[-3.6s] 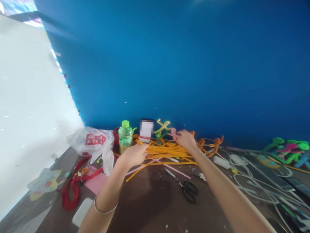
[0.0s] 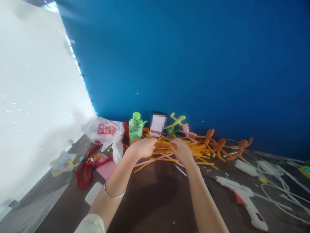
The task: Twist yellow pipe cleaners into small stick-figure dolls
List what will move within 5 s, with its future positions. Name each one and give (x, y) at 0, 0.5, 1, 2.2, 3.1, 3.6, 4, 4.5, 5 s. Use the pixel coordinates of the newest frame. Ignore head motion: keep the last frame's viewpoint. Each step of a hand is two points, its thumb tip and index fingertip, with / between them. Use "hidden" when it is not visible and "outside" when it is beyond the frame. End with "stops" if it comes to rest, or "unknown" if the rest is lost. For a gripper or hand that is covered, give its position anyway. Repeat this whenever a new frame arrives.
bunch of yellow-orange pipe cleaners: hidden (167, 138) (169, 136) (183, 172) (172, 177) (169, 182) (169, 174) (162, 170) (163, 169)
small white rounded case: (94, 194) (94, 194) (94, 194) (94, 194) (83, 198) (94, 161) (96, 156) stops
left hand: (154, 146)/(158, 142) (157, 144)/(155, 146) (168, 141)/(164, 140) (154, 168)/(149, 177) (95, 178)/(96, 170) (95, 164)/(98, 152) (139, 186)/(139, 188) (149, 160)/(153, 162) (147, 160)/(151, 161)
right hand: (171, 146)/(169, 144) (175, 142)/(171, 142) (176, 141)/(172, 142) (196, 173)/(196, 171) (198, 183)/(199, 182) (192, 185)/(194, 185) (195, 184)/(195, 184) (186, 185)/(186, 184) (193, 186)/(195, 182)

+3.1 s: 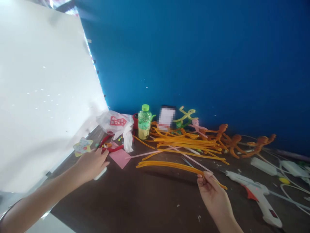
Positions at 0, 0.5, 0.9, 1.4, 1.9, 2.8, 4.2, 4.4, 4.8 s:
bunch of yellow-orange pipe cleaners: (178, 166) (175, 170) (176, 163) (169, 159) (169, 158) (166, 158) (167, 158) (169, 158) (178, 171)
small white rounded case: (100, 172) (108, 146) (109, 143) stops
left hand: (108, 160)/(110, 154) (108, 149)/(111, 140) (146, 170)/(146, 172) (156, 149)/(160, 151) (155, 149)/(158, 150) (155, 150)/(158, 150) (153, 148)/(156, 149) (153, 147)/(157, 149) (156, 152)/(160, 154)
right hand: (205, 172)/(206, 172) (199, 174)/(201, 174) (201, 173)/(202, 173) (192, 173)/(192, 173) (199, 174)/(202, 172) (199, 174)/(199, 171) (202, 173)/(200, 173) (205, 172)/(202, 173) (192, 180)/(190, 168)

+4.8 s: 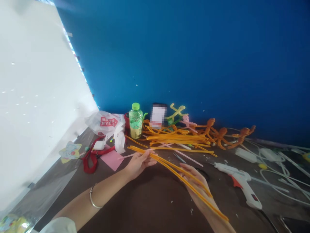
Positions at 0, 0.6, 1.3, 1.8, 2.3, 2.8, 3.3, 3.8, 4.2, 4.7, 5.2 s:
bunch of yellow-orange pipe cleaners: (170, 168) (179, 176) (185, 178) (182, 167) (175, 158) (173, 155) (173, 155) (170, 153) (169, 153) (166, 151) (157, 157)
left hand: (148, 150)/(153, 152) (152, 154)/(157, 155) (144, 147)/(148, 147) (143, 146)/(146, 146) (137, 141)/(140, 140) (137, 140)/(140, 140) (136, 140)/(139, 140) (136, 139)/(138, 139) (135, 139)/(138, 139) (135, 139)/(140, 139) (149, 152)/(152, 150)
right hand: (184, 175)/(182, 164) (177, 175)/(175, 173) (179, 172)/(178, 170) (190, 168)/(189, 167) (201, 165)/(199, 165) (204, 166)/(206, 164) (206, 165)/(205, 161) (205, 165)/(206, 161) (206, 165)/(208, 161) (203, 166)/(203, 162) (192, 170)/(191, 165)

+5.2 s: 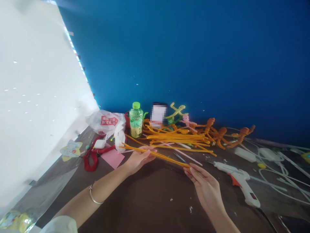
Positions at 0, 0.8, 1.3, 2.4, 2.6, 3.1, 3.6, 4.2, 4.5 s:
bunch of yellow-orange pipe cleaners: (157, 155) (164, 174) (162, 179) (159, 164) (160, 161) (158, 160) (158, 162) (163, 161) (171, 168)
left hand: (149, 151)/(152, 148) (157, 164)/(158, 164) (164, 175)/(165, 171) (145, 144)/(147, 142) (147, 146)/(149, 143) (150, 152)/(153, 150) (152, 153)/(153, 147) (151, 153)/(150, 149) (147, 147)/(146, 146)
right hand: (191, 168)/(191, 164) (177, 176)/(175, 168) (167, 184)/(160, 179) (167, 171)/(165, 175) (168, 168)/(169, 175) (167, 166)/(167, 175) (165, 167)/(167, 177) (169, 165)/(168, 172) (174, 163)/(171, 168)

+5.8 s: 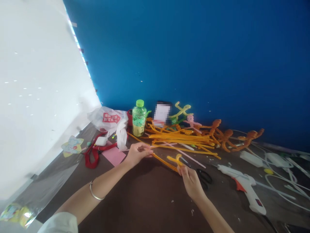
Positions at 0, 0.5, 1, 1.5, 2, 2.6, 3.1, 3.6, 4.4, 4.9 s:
bunch of yellow-orange pipe cleaners: (170, 164) (164, 162) (162, 161) (161, 162) (161, 164) (163, 161) (163, 157) (166, 158) (165, 154) (162, 155)
left hand: (152, 151)/(150, 149) (154, 155)/(153, 152) (154, 156)/(154, 152) (154, 156)/(154, 153) (155, 157)/(156, 156) (151, 150)/(152, 151) (148, 146)/(148, 146) (151, 149)/(150, 151) (156, 160)/(156, 146) (169, 171)/(165, 149)
right hand: (181, 164)/(183, 176) (174, 164)/(180, 178) (172, 166)/(177, 179) (170, 168)/(177, 182) (170, 168)/(178, 181) (174, 166)/(172, 169) (175, 164)/(175, 167) (181, 162)/(180, 159) (180, 160)/(180, 160) (177, 162)/(176, 161)

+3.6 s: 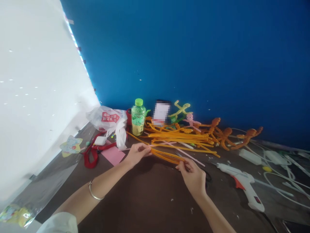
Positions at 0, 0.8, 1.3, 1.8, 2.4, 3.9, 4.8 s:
bunch of yellow-orange pipe cleaners: (166, 157) (165, 153) (162, 154) (162, 153) (159, 154) (158, 155) (155, 155)
left hand: (151, 148)/(150, 150) (156, 159)/(155, 145) (168, 170)/(164, 148) (157, 137)/(161, 145) (151, 134)/(155, 147) (150, 138)/(150, 154) (148, 137)/(148, 152)
right hand: (180, 161)/(179, 158) (179, 159)/(179, 158) (177, 160)/(176, 160) (175, 163)/(173, 160) (169, 163)/(167, 167) (169, 162)/(167, 161) (166, 165)/(163, 165)

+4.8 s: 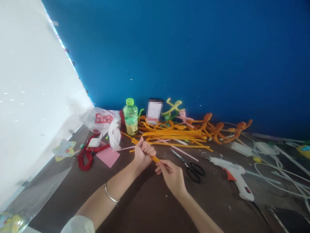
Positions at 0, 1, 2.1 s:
bunch of yellow-orange pipe cleaners: (149, 153) (157, 146) (162, 146)
left hand: (141, 136)/(142, 150) (163, 149)/(165, 146) (161, 150)/(162, 146)
right hand: (158, 162)/(157, 162) (170, 156)/(170, 155) (169, 158)/(169, 156)

